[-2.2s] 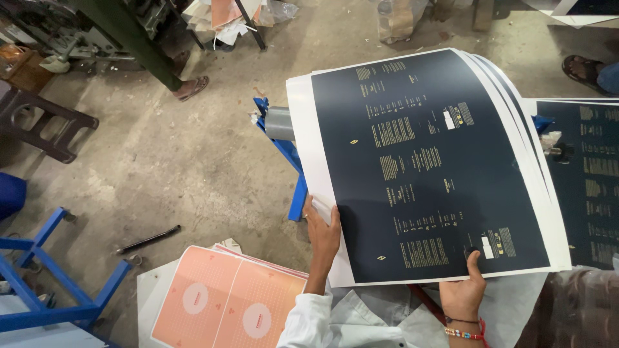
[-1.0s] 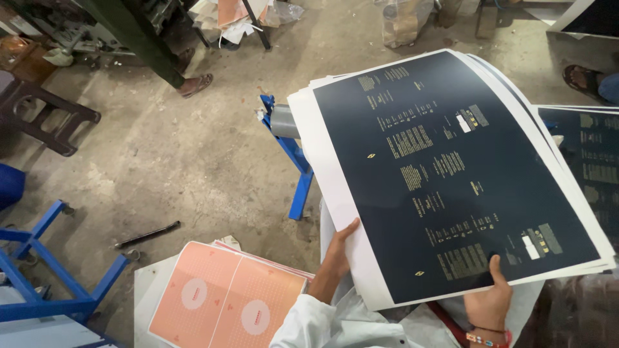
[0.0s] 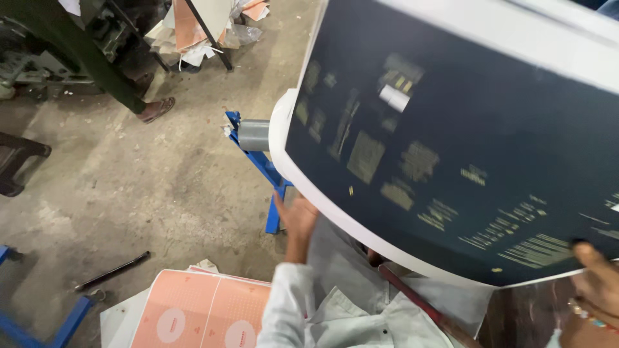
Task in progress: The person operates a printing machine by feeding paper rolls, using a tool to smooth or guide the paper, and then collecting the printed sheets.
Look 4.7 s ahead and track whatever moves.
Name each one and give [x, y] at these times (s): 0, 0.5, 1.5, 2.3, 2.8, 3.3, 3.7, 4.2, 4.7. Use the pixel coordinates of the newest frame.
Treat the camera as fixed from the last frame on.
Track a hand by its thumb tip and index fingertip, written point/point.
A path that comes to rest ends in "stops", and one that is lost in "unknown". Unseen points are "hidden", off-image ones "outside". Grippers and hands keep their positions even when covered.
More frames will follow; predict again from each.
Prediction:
stack of dark printed sheets: [450, 145] [447, 229] [365, 144] [355, 161] [429, 150] [401, 165] [408, 173] [407, 171] [404, 198]
left hand: [277, 193]/[309, 180] [283, 182]/[295, 181] [376, 188]/[381, 183] [341, 224]/[336, 214] [333, 104]/[309, 88] [269, 178]/[272, 175] [288, 206]/[285, 194] [293, 210]/[290, 200] [289, 224]/[286, 215]
right hand: [570, 237]/[585, 220] [583, 225]/[588, 216] [508, 167]/[506, 141] [416, 130]/[415, 102] [468, 196]/[468, 181] [523, 232]/[528, 222] [512, 261]/[528, 248] [500, 264]/[517, 256] [503, 276]/[523, 265]

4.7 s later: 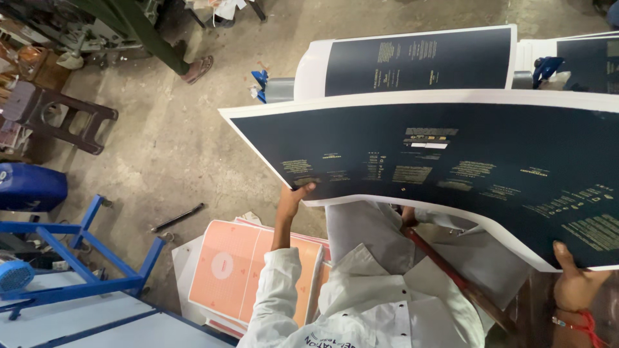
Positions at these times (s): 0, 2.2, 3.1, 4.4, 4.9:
stack of dark printed sheets: [440, 159] outside outside outside outside
roll of dark printed sheets on a grey roller: [406, 66] [406, 66] [466, 75] [391, 83] [397, 87]
long red knife with wooden handle: [457, 278] [457, 278] [457, 278] [469, 145] [461, 155]
right hand: [554, 248]/[582, 237] outside [574, 199]/[585, 209] [481, 131]/[460, 137] [462, 166]/[443, 180]

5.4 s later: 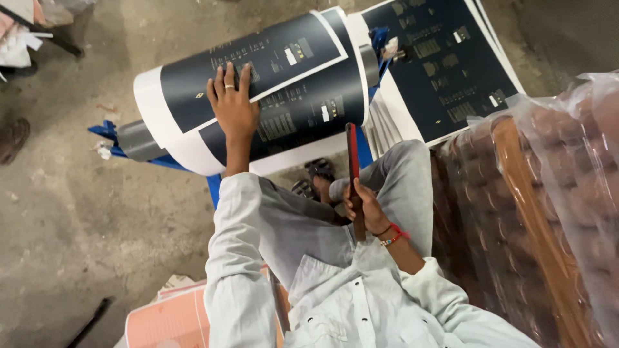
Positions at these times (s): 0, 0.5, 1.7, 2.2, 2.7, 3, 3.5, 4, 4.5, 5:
roll of dark printed sheets on a grey roller: [251, 95] [252, 93] hidden hidden [252, 111] [243, 95] stops
long red knife with wooden handle: [355, 179] [362, 151] [363, 134] [404, 164] [407, 152] [401, 175] [399, 174] [394, 175] [391, 175] [389, 174]
right hand: [358, 180]/[349, 196] [364, 151]/[353, 170] [368, 133]/[365, 153] [397, 143]/[397, 162] [403, 151]/[404, 165] [405, 171]/[393, 183] [402, 169]/[387, 180] [398, 171]/[384, 183] [395, 170]/[380, 182] [392, 169]/[378, 180]

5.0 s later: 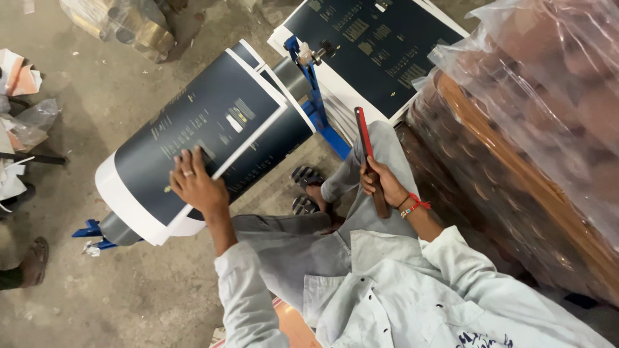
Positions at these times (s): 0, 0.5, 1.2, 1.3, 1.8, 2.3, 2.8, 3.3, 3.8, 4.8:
long red knife with wooden handle: [370, 162] [373, 161] [371, 162] [367, 162] [302, 140] [306, 147] [270, 194] [292, 142] [270, 181] [394, 149]
left hand: [208, 174]/[196, 148] [179, 123]/[175, 101] [196, 139]/[183, 113] [199, 142]/[185, 115] [237, 158]/[207, 135] [244, 163]/[203, 137] [237, 161]/[198, 132] [234, 158]/[198, 134] [236, 161]/[198, 135] [197, 161]/[185, 145]
right hand: [371, 157]/[363, 172] [373, 155]/[365, 171] [371, 157]/[363, 172] [366, 158]/[359, 173] [300, 136]/[293, 151] [300, 139]/[299, 158] [263, 193]/[271, 205] [290, 140]/[288, 158] [263, 177]/[272, 193] [396, 145]/[393, 163]

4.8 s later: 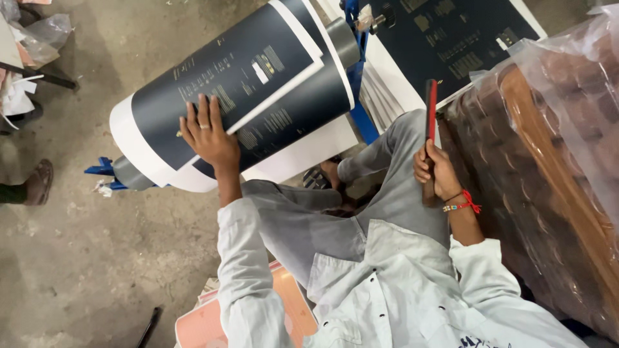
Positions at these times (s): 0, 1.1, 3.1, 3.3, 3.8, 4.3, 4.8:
long red knife with wooden handle: [429, 143] [427, 137] outside [383, 53] [314, 138] [343, 105] [345, 110]
left hand: [223, 118]/[213, 98] [211, 76]/[207, 45] [213, 73]/[206, 42] [216, 81]/[209, 48] [249, 119]/[231, 86] [204, 54]/[195, 37] [229, 118]/[221, 89]
right hand: [433, 140]/[425, 158] [426, 130]/[420, 148] outside [376, 45]/[375, 52] [301, 130]/[303, 134] [336, 107]/[337, 111] [337, 106]/[337, 109]

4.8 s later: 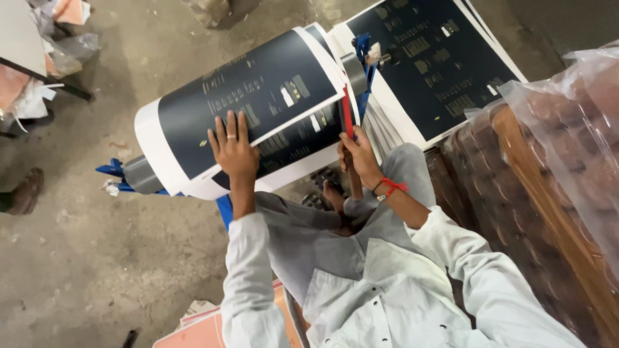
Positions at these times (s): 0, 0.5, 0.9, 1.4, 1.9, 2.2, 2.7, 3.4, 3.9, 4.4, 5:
long red knife with wooden handle: [350, 137] [352, 100] [319, 157] [323, 163] [352, 165] [358, 172] [353, 131] [303, 180] [356, 172] [402, 242] [408, 238]
left hand: [242, 136]/[239, 109] [234, 96]/[228, 72] [248, 134]/[244, 112] [220, 88]/[212, 71] [238, 133]/[229, 112] [245, 155]/[236, 133] [226, 93]/[220, 74] [258, 153]/[238, 128] [225, 91]/[213, 75] [239, 136]/[225, 114] [220, 126]/[209, 102]
right hand: [343, 133]/[342, 136] [345, 97]/[346, 101] [312, 142]/[315, 145] [318, 170]/[320, 171] [346, 170]/[347, 173] [350, 171]/[352, 174] [346, 130]/[346, 132] [295, 182]/[293, 180] [351, 176]/[348, 174] [400, 248]/[402, 246] [402, 244]/[403, 245]

